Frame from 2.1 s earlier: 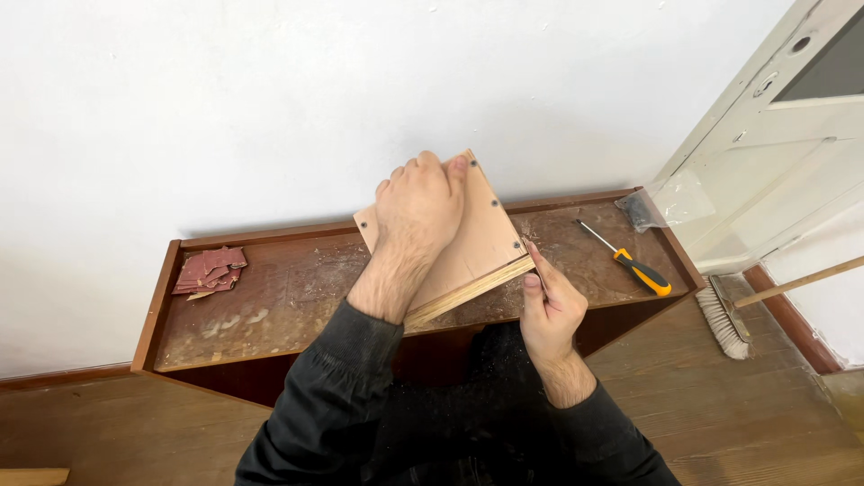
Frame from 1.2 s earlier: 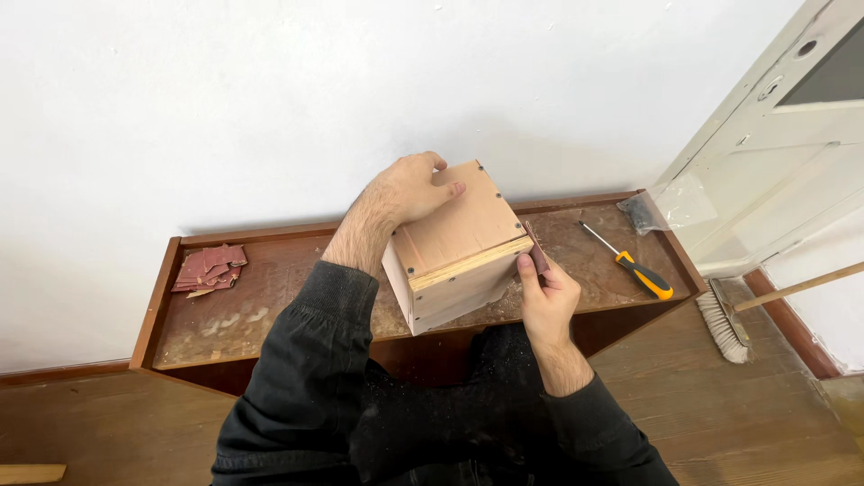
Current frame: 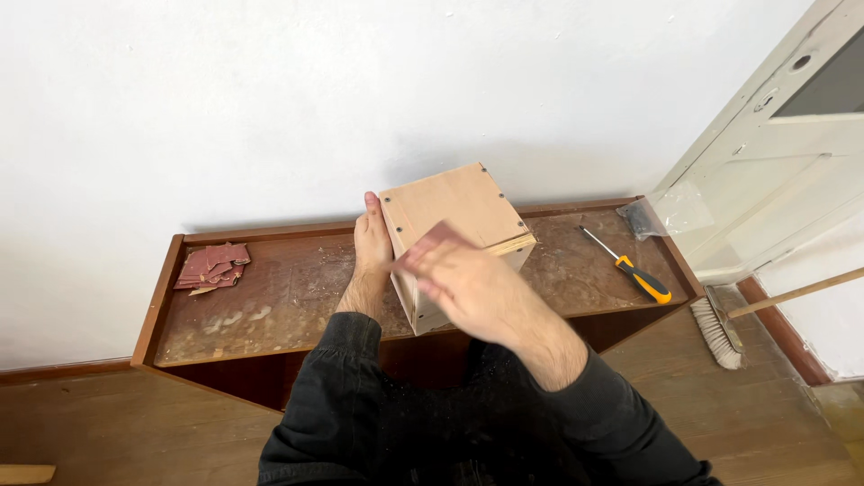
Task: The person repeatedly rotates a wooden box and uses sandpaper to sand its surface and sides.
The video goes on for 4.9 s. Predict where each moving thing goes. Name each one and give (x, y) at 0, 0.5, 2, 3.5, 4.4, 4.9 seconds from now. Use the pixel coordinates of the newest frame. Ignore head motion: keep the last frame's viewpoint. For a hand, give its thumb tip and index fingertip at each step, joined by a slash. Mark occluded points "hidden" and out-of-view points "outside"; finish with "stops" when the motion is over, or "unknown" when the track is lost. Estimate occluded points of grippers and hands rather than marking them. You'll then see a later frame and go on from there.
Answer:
reddish sandpaper sheet: (432, 251) (455, 219) (468, 245) (472, 246) (492, 251) (440, 217)
left hand: (369, 197)/(404, 216) (370, 191)/(397, 205) (510, 305)/(489, 244) (484, 263)/(488, 254) (512, 273)/(514, 263) (468, 236)/(464, 226)
right hand: (424, 272)/(426, 257) (433, 244)/(433, 223) (495, 278)/(513, 219) (492, 276)/(509, 223) (498, 276)/(513, 222) (492, 280)/(522, 220)

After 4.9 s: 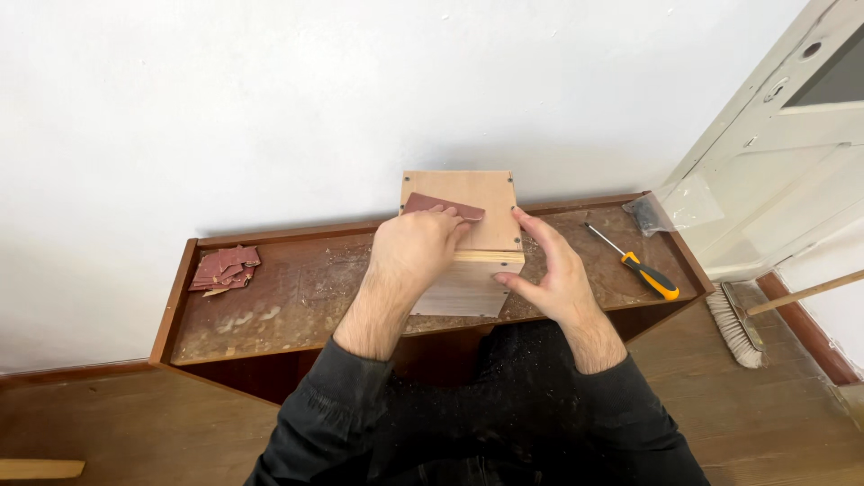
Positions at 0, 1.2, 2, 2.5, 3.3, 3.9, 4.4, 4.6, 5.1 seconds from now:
reddish sandpaper sheet: (443, 216) (504, 199) (451, 166) (457, 199) (451, 255) (459, 262) (362, 259) (368, 295) (416, 317)
left hand: (470, 234)/(467, 225) (510, 214)/(501, 217) (471, 180)/(464, 191) (468, 218)/(462, 214) (469, 281)/(472, 266) (476, 286)/(477, 271) (343, 260)/(359, 263) (344, 265)/(365, 279) (394, 291)/(411, 291)
right hand: (495, 279)/(524, 218) (499, 275)/(510, 243) (497, 276)/(509, 244) (495, 276)/(510, 240) (507, 275)/(513, 242) (517, 253)/(503, 235) (509, 276)/(529, 227) (504, 299)/(523, 254) (506, 289)/(509, 261)

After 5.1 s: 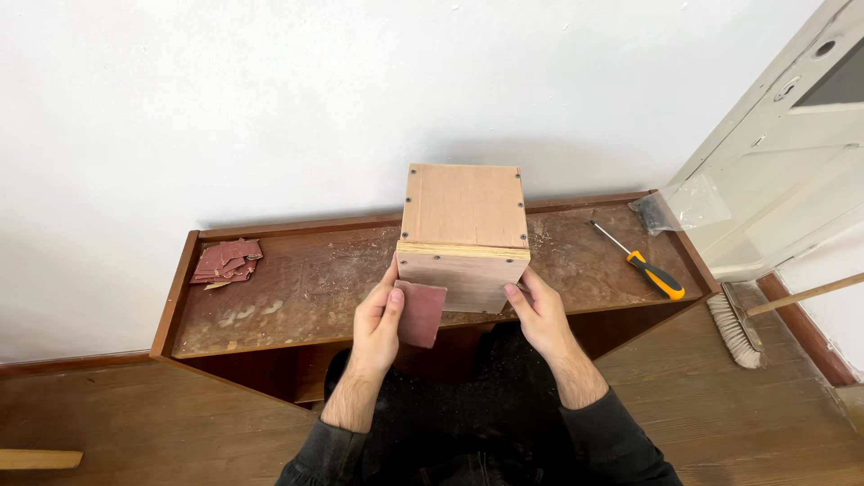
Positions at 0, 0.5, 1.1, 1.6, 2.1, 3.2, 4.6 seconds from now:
reddish sandpaper sheet: (419, 313) (421, 292) (402, 233) (404, 226) (401, 223) (401, 250) (409, 261)
left hand: (397, 287)/(414, 287) (396, 259)/(412, 248) (383, 199)/(391, 223) (392, 193)/(399, 213) (392, 191)/(397, 208) (430, 267)/(428, 262) (432, 286)/(435, 290)
right hand: (509, 286)/(513, 258) (517, 256)/(522, 253) (496, 208)/(510, 233) (491, 206)/(505, 231) (488, 204)/(498, 226) (481, 293)/(507, 231) (484, 292)/(510, 230)

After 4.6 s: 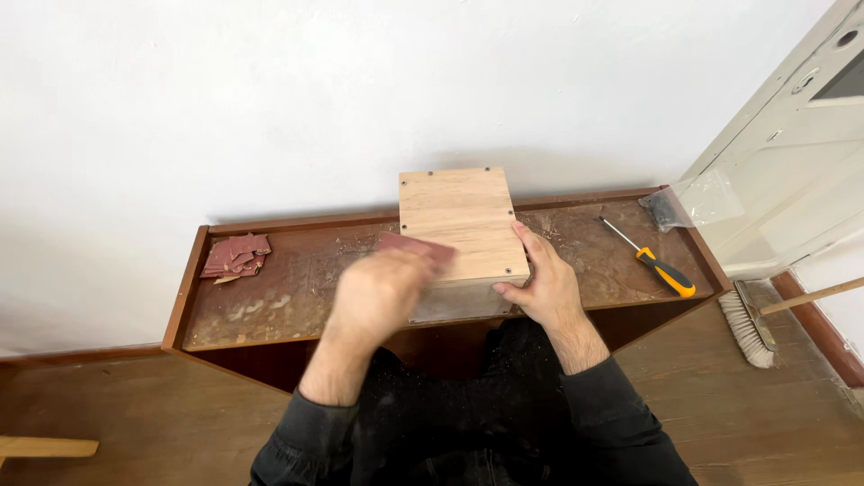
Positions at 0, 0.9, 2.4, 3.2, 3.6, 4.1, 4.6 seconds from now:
reddish sandpaper sheet: (416, 252) (467, 238) (483, 236) (414, 205) (464, 223) (470, 214) (465, 190)
left hand: (439, 278)/(441, 282) (495, 256)/(489, 254) (496, 252)/(497, 246) (434, 225)/(432, 222) (468, 240)/(470, 238) (472, 228)/(477, 227) (480, 213)/(479, 211)
right hand: (491, 285)/(517, 223) (493, 284)/(515, 222) (545, 197)/(506, 166) (537, 202)/(504, 175) stops

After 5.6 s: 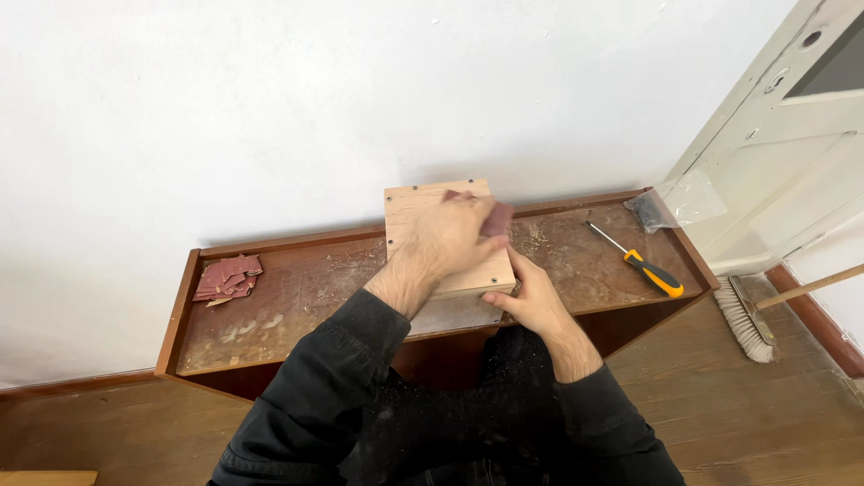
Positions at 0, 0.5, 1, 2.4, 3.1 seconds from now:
reddish sandpaper sheet: (483, 215) (457, 198) (476, 204) (475, 242) (445, 269)
left hand: (509, 241)/(491, 210) (482, 209)/(473, 212) (491, 214)/(483, 222) (494, 288)/(493, 249) (474, 291)/(472, 279)

